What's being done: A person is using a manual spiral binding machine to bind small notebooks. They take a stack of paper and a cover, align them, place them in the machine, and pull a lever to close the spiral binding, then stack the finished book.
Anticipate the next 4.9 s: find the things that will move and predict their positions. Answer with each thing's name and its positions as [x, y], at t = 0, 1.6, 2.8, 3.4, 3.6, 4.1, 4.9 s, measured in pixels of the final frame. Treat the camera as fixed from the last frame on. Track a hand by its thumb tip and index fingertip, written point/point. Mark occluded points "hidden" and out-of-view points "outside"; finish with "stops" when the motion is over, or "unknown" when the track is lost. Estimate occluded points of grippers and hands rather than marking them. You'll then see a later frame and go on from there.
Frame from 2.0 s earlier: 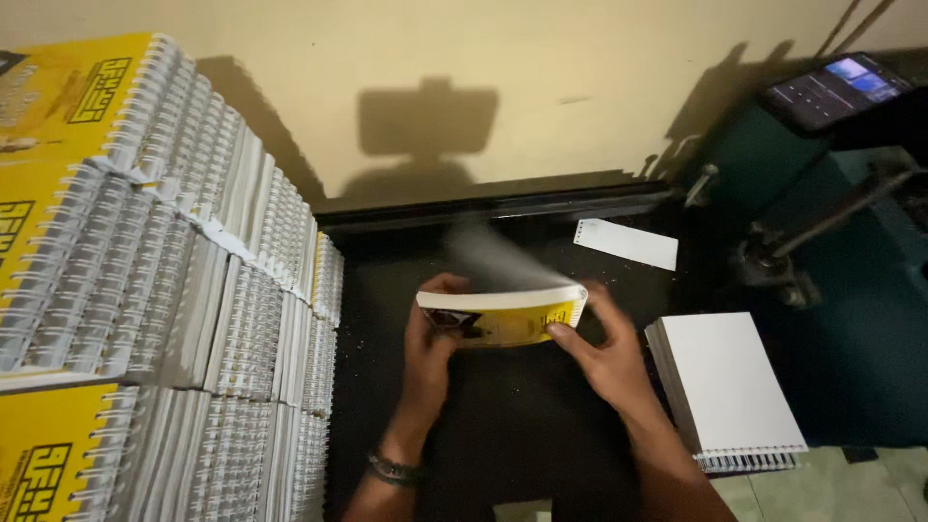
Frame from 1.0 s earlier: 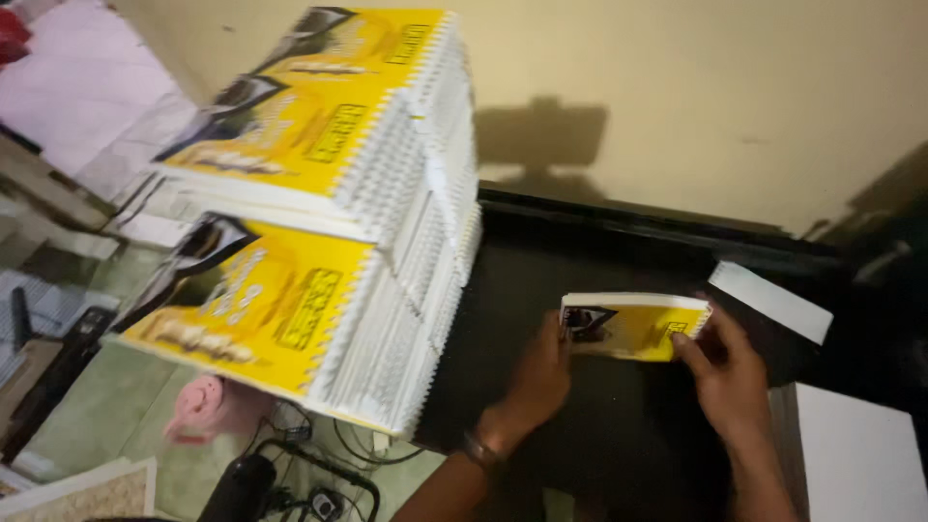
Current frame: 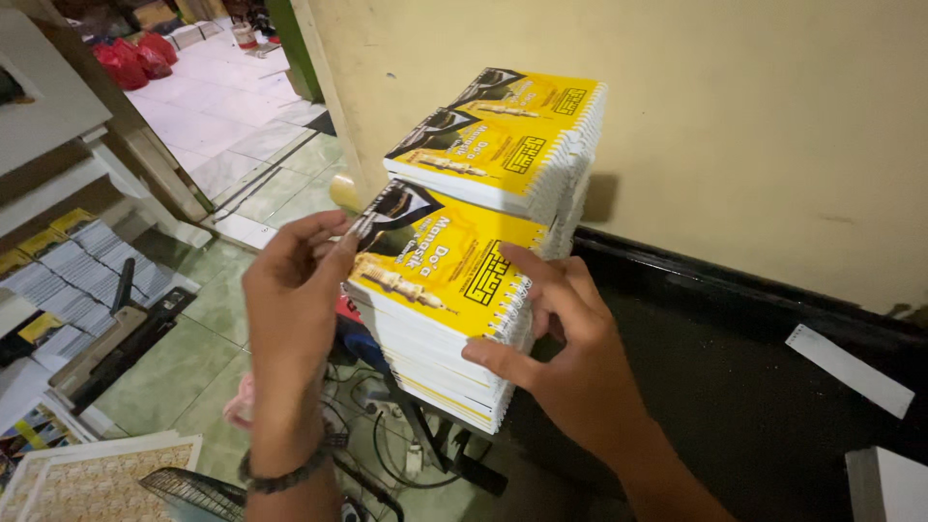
small spiral notebook with yellow cover: [442, 258] hidden [421, 272] stops
small spiral notebook with yellow cover: [899, 490] [794, 357] [760, 407] [747, 418] [751, 422] [748, 426] [728, 406]
left hand: [350, 239]/[345, 217] [531, 479]/[531, 450] [735, 435]/[734, 395] [735, 430]/[719, 393] [741, 438]/[731, 395] [735, 444]/[738, 404] [674, 428]/[657, 383]
right hand: [477, 351]/[507, 255] [785, 400]/[788, 380] [780, 438]/[771, 430] [796, 461]/[781, 422] [793, 458]/[780, 423] [788, 456]/[785, 423] [790, 419]/[796, 411]

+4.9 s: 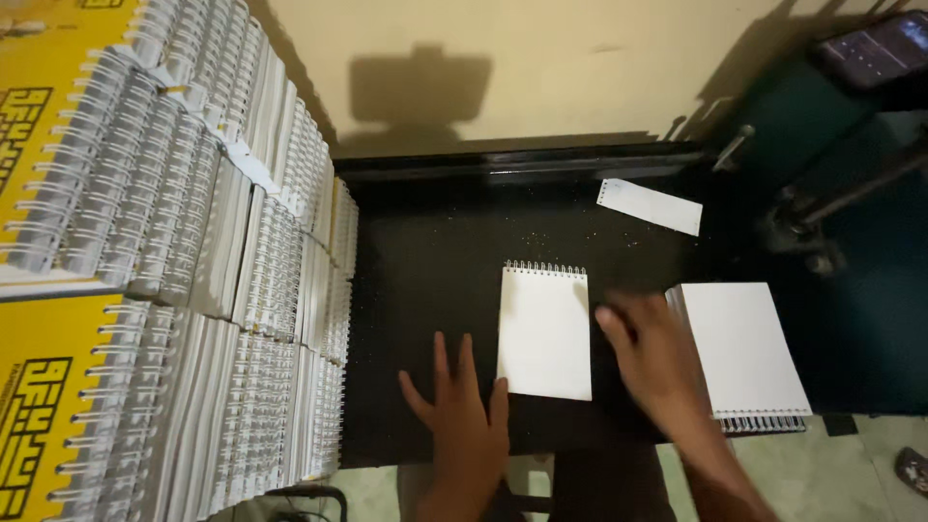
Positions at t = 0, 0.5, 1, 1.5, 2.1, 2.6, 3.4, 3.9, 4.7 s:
small spiral notebook with yellow cover: [545, 331] [541, 327] [537, 231] [535, 228] [537, 227] [535, 228] [538, 229] [538, 227] [538, 272]
left hand: [503, 381]/[473, 338] [528, 392]/[493, 326] [523, 277]/[484, 223] [525, 277]/[485, 221] [526, 278]/[488, 222] [524, 278]/[485, 225] [524, 279]/[486, 227] [526, 277]/[489, 227] [506, 262]/[473, 246]
right hand: [602, 315]/[607, 296] [553, 403]/[583, 330] [549, 282]/[578, 235] [552, 279]/[574, 236] [555, 279]/[573, 236] [554, 280]/[573, 237] [555, 279]/[575, 236] [555, 279]/[575, 238] [578, 254]/[582, 256]

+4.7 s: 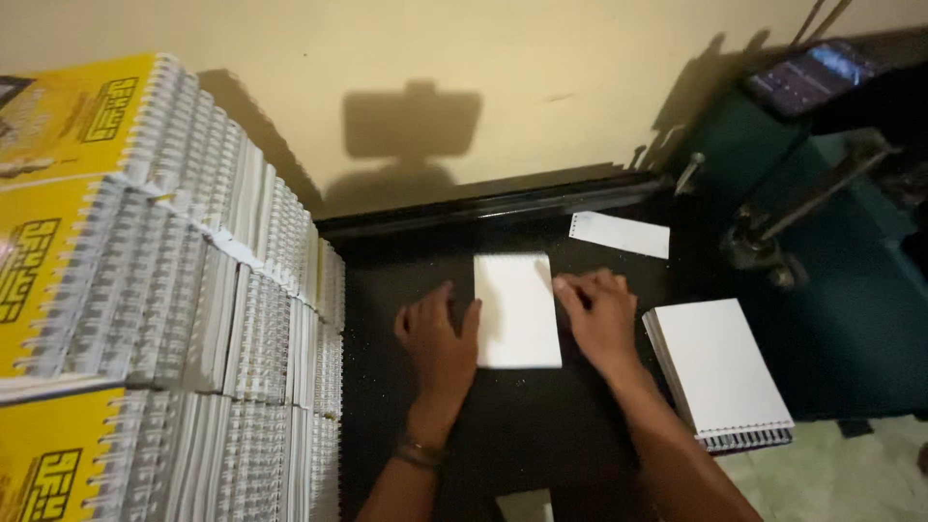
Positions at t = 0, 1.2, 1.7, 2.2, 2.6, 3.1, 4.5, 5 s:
small spiral notebook with yellow cover: [516, 309] [523, 288] [512, 288] [512, 267] [511, 266] [509, 284] [510, 283] [461, 272]
left hand: [485, 303]/[453, 289] [492, 314]/[476, 288] [507, 351]/[464, 283] [505, 310]/[473, 269] [511, 313]/[471, 271] [484, 290]/[464, 267] [491, 305]/[486, 280] [417, 297]/[416, 272]
right hand: [553, 288]/[558, 288] [550, 304]/[565, 283] [531, 343]/[555, 292] [535, 312]/[549, 270] [535, 317]/[549, 274] [535, 275]/[551, 260] [520, 305]/[561, 249] [573, 279]/[565, 270]

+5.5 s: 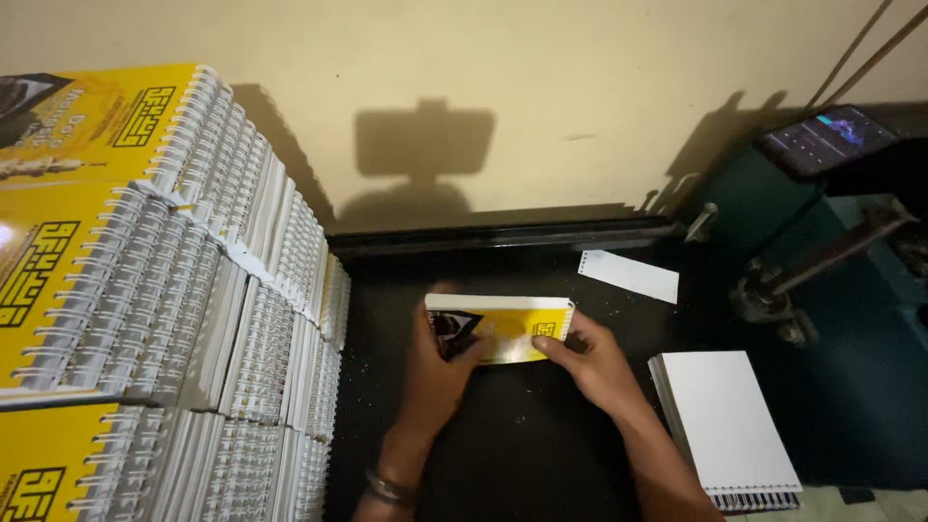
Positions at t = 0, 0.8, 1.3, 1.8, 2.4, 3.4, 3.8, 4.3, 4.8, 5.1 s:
small spiral notebook with yellow cover: [499, 328] [518, 264] [485, 297] [133, 259] [377, 257] [6, 363] hidden hidden hidden hidden
small white spiral notebook: [725, 425] [725, 425] [725, 425] [725, 425] [725, 425] [725, 425] [679, 327] [701, 293] [670, 301] [688, 294]
small white spiral notebook: hidden hidden hidden hidden hidden hidden hidden [670, 315] [640, 326] [650, 316]
left hand: [491, 336]/[437, 286] [480, 287]/[467, 258] [407, 383]/[381, 315] outside [270, 295]/[242, 236] [233, 511]/[240, 497] [449, 404]/[447, 377] [483, 398]/[495, 383] [495, 416]/[510, 406] [546, 410]/[559, 398]
right hand: [535, 342]/[534, 320] [538, 275]/[543, 254] [551, 281]/[559, 264] [205, 383]/[162, 263] [448, 331]/[463, 253] [490, 358]/[483, 324] [702, 395]/[703, 380] [739, 344]/[731, 328] [695, 367]/[690, 353] [707, 362]/[707, 349]

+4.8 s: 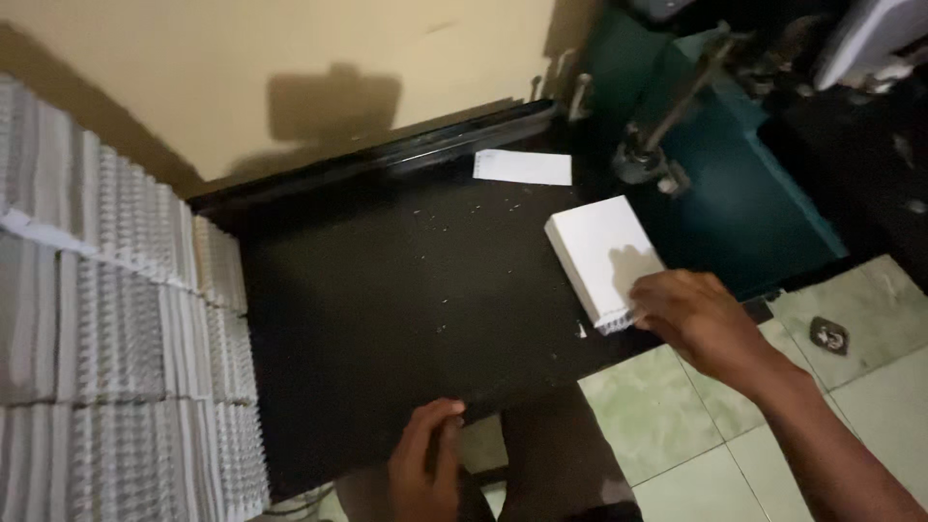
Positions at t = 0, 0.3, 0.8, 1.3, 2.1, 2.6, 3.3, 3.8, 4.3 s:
small white spiral notebook: [606, 258] [624, 247] [636, 225] [639, 258] [642, 289] [688, 311] [633, 367] [644, 338] [575, 336]
small white spiral notebook: [583, 287] [590, 275] [576, 257] [579, 279] [602, 336] [577, 442] [540, 479] [525, 492] [546, 453]
left hand: [447, 423]/[462, 406] [497, 407]/[510, 388] [546, 361]/[558, 340] [613, 331]/[581, 294] [582, 286]/[559, 297] [557, 366]/[571, 366] [531, 435]/[542, 428] [518, 440]/[523, 429] [519, 461]/[517, 433]
right hand: [643, 319]/[636, 307] [654, 311]/[652, 299] [639, 299]/[648, 297] [642, 333]/[643, 318] [651, 330]/[636, 294] [730, 351]/[684, 324] [653, 387]/[659, 374] [681, 348]/[651, 384] [612, 341]/[612, 333]

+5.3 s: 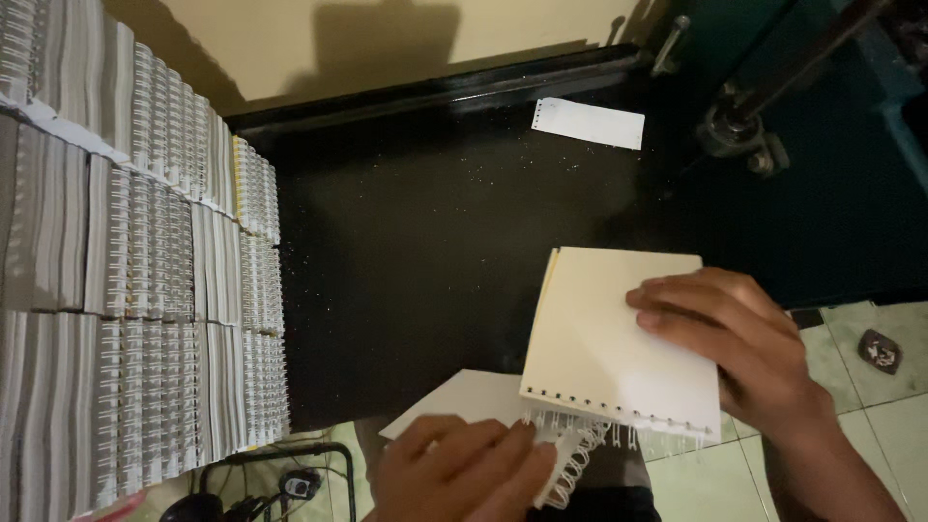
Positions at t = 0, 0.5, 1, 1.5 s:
small white spiral notebook: [621, 341] [562, 265] [546, 277] [647, 279]
small white spiral notebook: [471, 413] [540, 429] [543, 415] [559, 409]
left hand: [546, 493]/[549, 448] [499, 359]/[509, 364] [508, 360]/[519, 371] [515, 399]/[517, 388]
right hand: [650, 362]/[645, 316] [597, 258]/[609, 259] [625, 297]/[572, 312] [622, 369]/[617, 366]

